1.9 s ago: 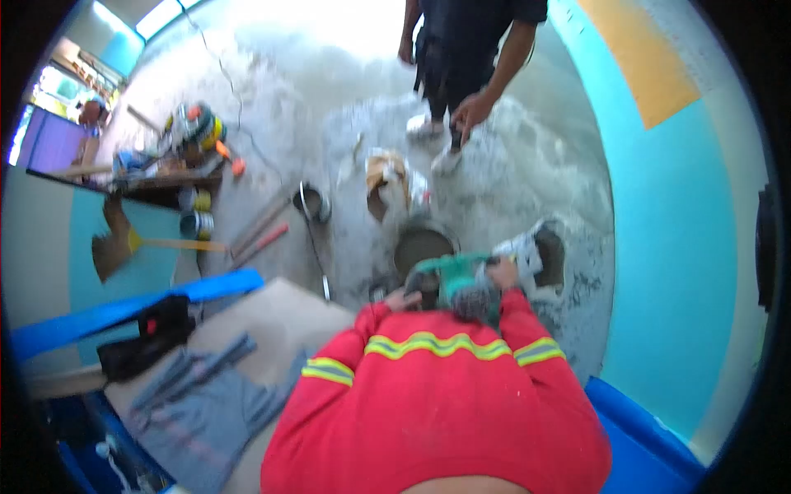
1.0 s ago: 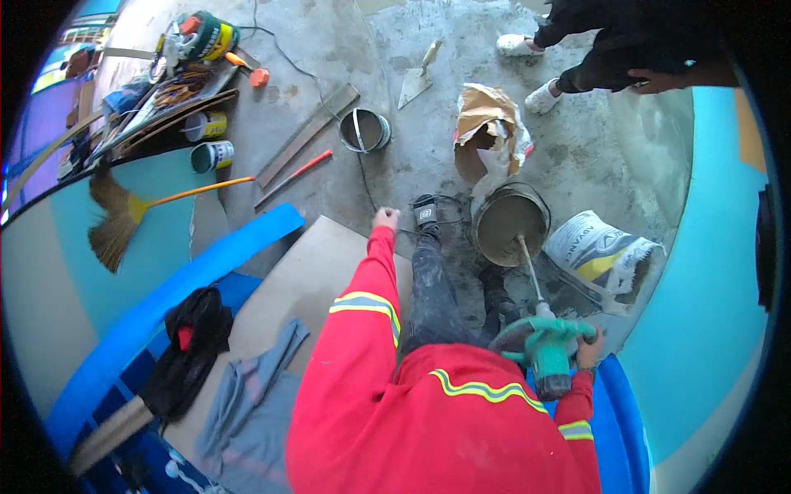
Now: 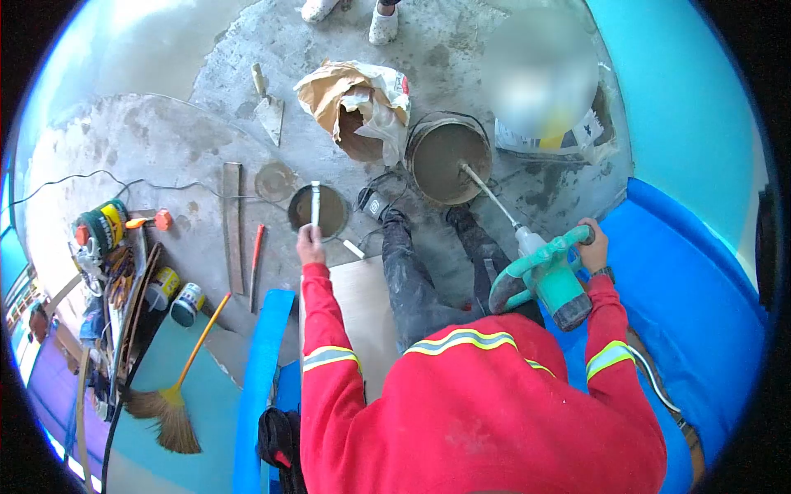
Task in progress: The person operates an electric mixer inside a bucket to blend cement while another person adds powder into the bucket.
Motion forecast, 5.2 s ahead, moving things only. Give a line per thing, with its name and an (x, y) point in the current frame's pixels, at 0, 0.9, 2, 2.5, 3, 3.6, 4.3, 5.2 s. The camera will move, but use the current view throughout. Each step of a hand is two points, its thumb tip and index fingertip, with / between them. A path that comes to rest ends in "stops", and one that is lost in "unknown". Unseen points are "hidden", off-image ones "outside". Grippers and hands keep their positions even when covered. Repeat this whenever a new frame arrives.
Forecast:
green electric paddle mixer: (544, 268) (568, 258) stops
small green pail with white handle: (318, 211) (439, 192) (444, 186) (445, 187) (443, 186) (442, 183) (438, 183) (433, 182)
left hand: (315, 226)/(313, 226) (437, 204)/(429, 204) (453, 188)/(447, 188) (456, 189)/(451, 186) (457, 187)/(451, 184) (460, 185)/(455, 184) (465, 184)/(459, 181) (468, 179)/(464, 179)
right hand: (576, 240)/(581, 225) (590, 233)/(598, 217) stops

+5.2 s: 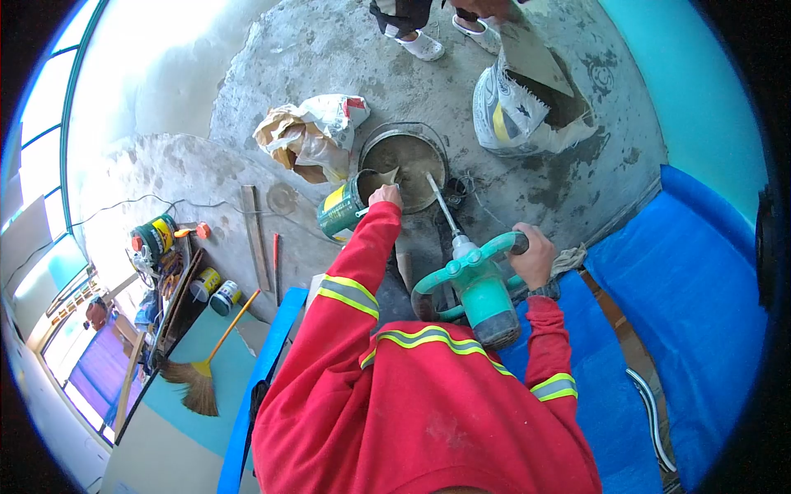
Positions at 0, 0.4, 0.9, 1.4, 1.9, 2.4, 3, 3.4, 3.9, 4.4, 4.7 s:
green electric paddle mixer: (475, 273) (473, 271) (468, 272) (450, 279) (425, 287) (409, 290) (424, 272) (446, 271) (427, 279) (409, 278) (414, 282)
small green pail with white handle: (350, 205) (348, 205) (347, 204) (329, 215) (283, 214) (266, 208) stops
left hand: (393, 197)/(393, 197) (393, 196)/(392, 196) (391, 195)/(390, 195) (323, 233)/(321, 230) (284, 223)/(282, 225) (263, 228)/(262, 229) (369, 295)/(379, 294) (393, 295)/(398, 293) (381, 303)/(389, 305) (371, 304)/(381, 306) (373, 305)/(382, 307)
right hand: (511, 246)/(518, 228) (511, 244)/(517, 227) (506, 244)/(514, 227) (486, 252)/(492, 232) (449, 259)/(451, 241) (431, 261)/(433, 241) (466, 258)/(472, 244) (484, 249)/(492, 234) (461, 258)/(465, 237) (438, 257)/(442, 234) (445, 260)/(449, 238)

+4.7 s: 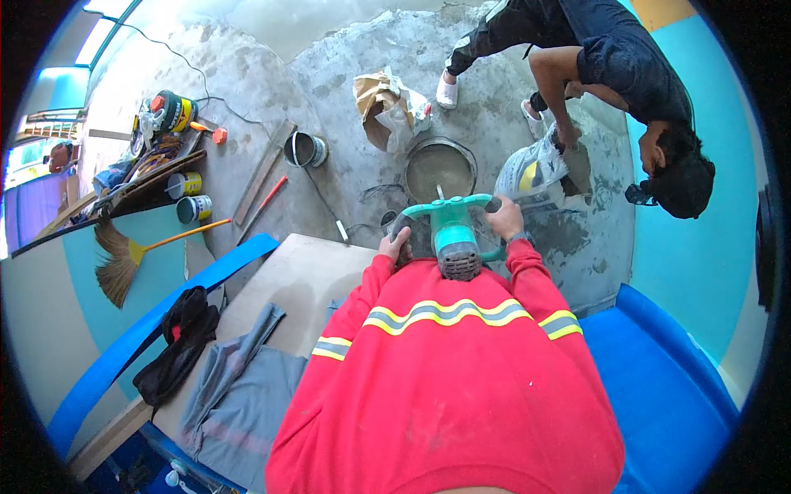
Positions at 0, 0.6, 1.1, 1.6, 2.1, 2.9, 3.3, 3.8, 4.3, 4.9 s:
green electric paddle mixer: (451, 222) (456, 231) (465, 239) (459, 235) (460, 234) (458, 228) (458, 225) (459, 225) stops
right hand: (486, 212)/(493, 200) (491, 228)/(499, 219) (498, 239)/(507, 231) (494, 233)/(502, 223) (495, 230)/(502, 222) (492, 223)/(501, 214) (492, 220)/(500, 210) (493, 219)/(501, 213) (495, 219)/(503, 210) (500, 215)/(507, 203)

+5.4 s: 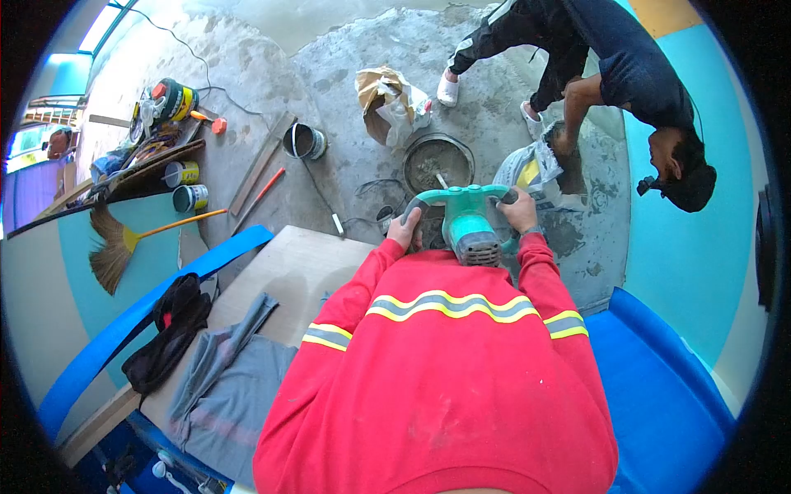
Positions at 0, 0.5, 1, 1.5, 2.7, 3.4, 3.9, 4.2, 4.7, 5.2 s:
right hand: (500, 203)/(506, 193) (498, 201)/(505, 191) (499, 201)/(505, 191) (501, 200)/(507, 191) (501, 209)/(508, 201) (503, 209)/(510, 200) (502, 212)/(509, 203) (500, 211)/(507, 203) (504, 212)/(511, 204) (506, 216)/(512, 209)

